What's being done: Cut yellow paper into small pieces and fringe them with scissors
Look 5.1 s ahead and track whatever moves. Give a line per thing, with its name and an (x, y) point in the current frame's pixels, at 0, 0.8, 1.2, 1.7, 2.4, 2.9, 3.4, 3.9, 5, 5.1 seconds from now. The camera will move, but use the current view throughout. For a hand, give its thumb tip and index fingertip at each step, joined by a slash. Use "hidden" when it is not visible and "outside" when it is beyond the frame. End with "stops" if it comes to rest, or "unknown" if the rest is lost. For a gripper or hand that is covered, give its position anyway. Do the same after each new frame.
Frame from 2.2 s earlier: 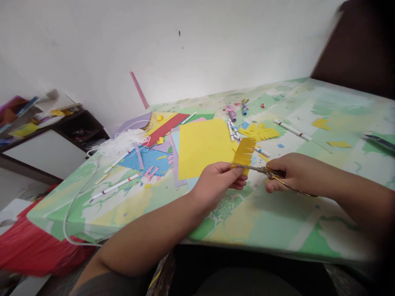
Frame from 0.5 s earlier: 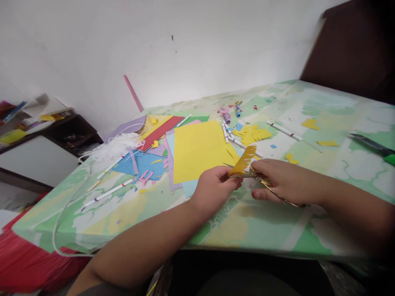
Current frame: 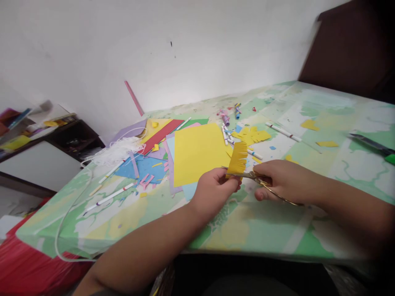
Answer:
left hand: (238, 180)/(240, 185) (240, 174)/(242, 183) (235, 170)/(237, 174) (237, 174)/(240, 178) (237, 177)/(239, 178) (239, 174)/(239, 177) (237, 172)/(239, 179) (235, 173)/(238, 176) (237, 171)/(237, 182) (236, 173)/(237, 182)

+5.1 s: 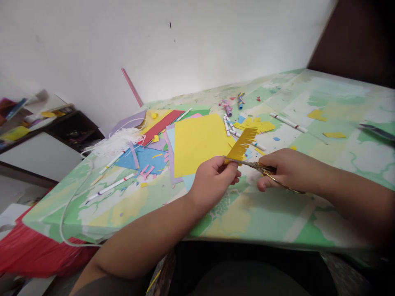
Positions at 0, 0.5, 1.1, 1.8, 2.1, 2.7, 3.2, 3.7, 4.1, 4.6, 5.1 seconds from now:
gold-handled scissors: (259, 166) (259, 166) (256, 167) (259, 166) (260, 166) (256, 167) (256, 165) (260, 166) (269, 148) (277, 135) (299, 109)
small fringed yellow paper piece: (241, 146) (240, 147) (239, 150) (233, 146) (233, 147) (232, 149) (232, 149) (227, 147) (236, 161) (246, 154) (253, 129)
large yellow paper sheet: (200, 143) (200, 143) (200, 143) (200, 143) (200, 143) (200, 143) (200, 143) (200, 143) (200, 143) (200, 143) (204, 135)
left hand: (239, 163)/(240, 172) (236, 162)/(239, 173) (234, 163)/(237, 174) (238, 162)/(239, 171) (237, 163)/(239, 167) (234, 162)/(236, 169) (235, 161)/(235, 168) (230, 160)/(232, 164) (237, 175)/(246, 177) (252, 181)/(249, 188) (217, 152)/(211, 149)
right hand: (251, 186)/(272, 176) (252, 185)/(271, 178) (248, 186)/(267, 178) (250, 186)/(271, 176) (250, 184)/(270, 176) (247, 185)/(267, 178) (247, 182)/(268, 177) (258, 181)/(268, 176) (254, 166)/(256, 162) (254, 150)/(264, 151) (289, 117)/(304, 121)

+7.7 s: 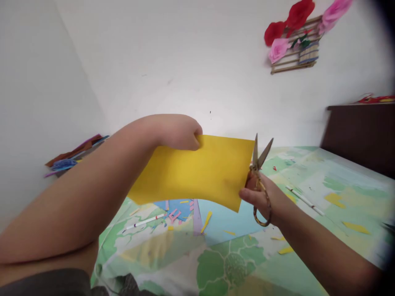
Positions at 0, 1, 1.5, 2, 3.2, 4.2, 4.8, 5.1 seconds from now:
large yellow paper sheet: (194, 171) outside outside outside outside outside outside outside
left hand: (189, 146)/(193, 148) outside outside outside outside outside unknown

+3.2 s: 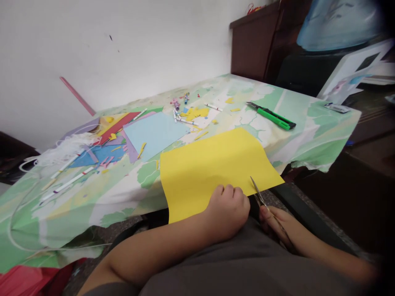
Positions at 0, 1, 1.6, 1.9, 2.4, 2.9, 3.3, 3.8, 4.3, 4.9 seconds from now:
gold-handled scissors: (263, 203) (259, 199) (260, 195) (258, 193) (251, 184) (234, 182) (229, 174) (227, 164) (229, 165) (228, 157)
large yellow paper sheet: (216, 170) (212, 171) (212, 172) (213, 173) (206, 170) (198, 167) (199, 169) (194, 167) (192, 169) hidden
left hand: (241, 204)/(238, 205) (239, 203)/(236, 201) (244, 208)/(239, 206) (246, 211)/(242, 207) (245, 207)/(246, 196) (224, 202)/(227, 194) (211, 166)/(205, 150) (217, 171)/(217, 148) (216, 173)/(212, 149) unknown
right hand: (256, 206)/(265, 225) (253, 204)/(265, 223) (255, 196)/(258, 217) (257, 193)/(256, 215) (245, 185)/(252, 207) (228, 182)/(238, 205) (224, 175)/(228, 196) (223, 162)/(229, 185) (222, 167)/(234, 186) (226, 149)/(231, 175)

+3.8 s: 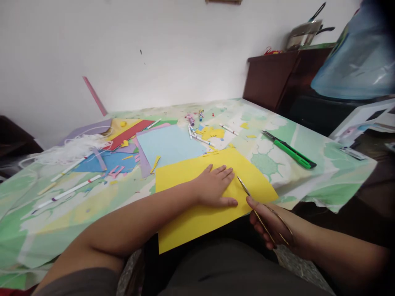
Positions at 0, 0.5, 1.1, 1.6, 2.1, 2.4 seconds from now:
gold-handled scissors: (250, 197) (253, 199) (252, 191) (247, 186) (242, 181) (238, 178)
large yellow paper sheet: (211, 193) (207, 194) hidden hidden (202, 199) (203, 197)
right hand: (245, 194)/(251, 222) (245, 200)/(258, 225) (250, 181)/(255, 212) unknown

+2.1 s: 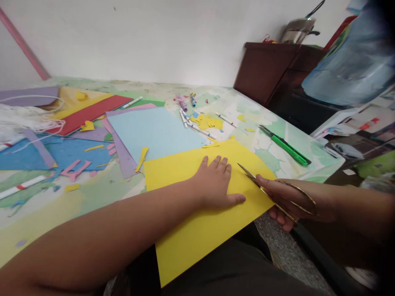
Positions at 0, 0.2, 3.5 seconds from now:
gold-handled scissors: (258, 183) (253, 179) (240, 166)
large yellow paper sheet: (207, 201) (208, 199) (208, 189)
left hand: (248, 198)/(231, 165) (248, 197)/(234, 169) (239, 191)/(230, 181)
right hand: (253, 175)/(264, 211) (251, 175)/(262, 211) (230, 165)/(264, 198)

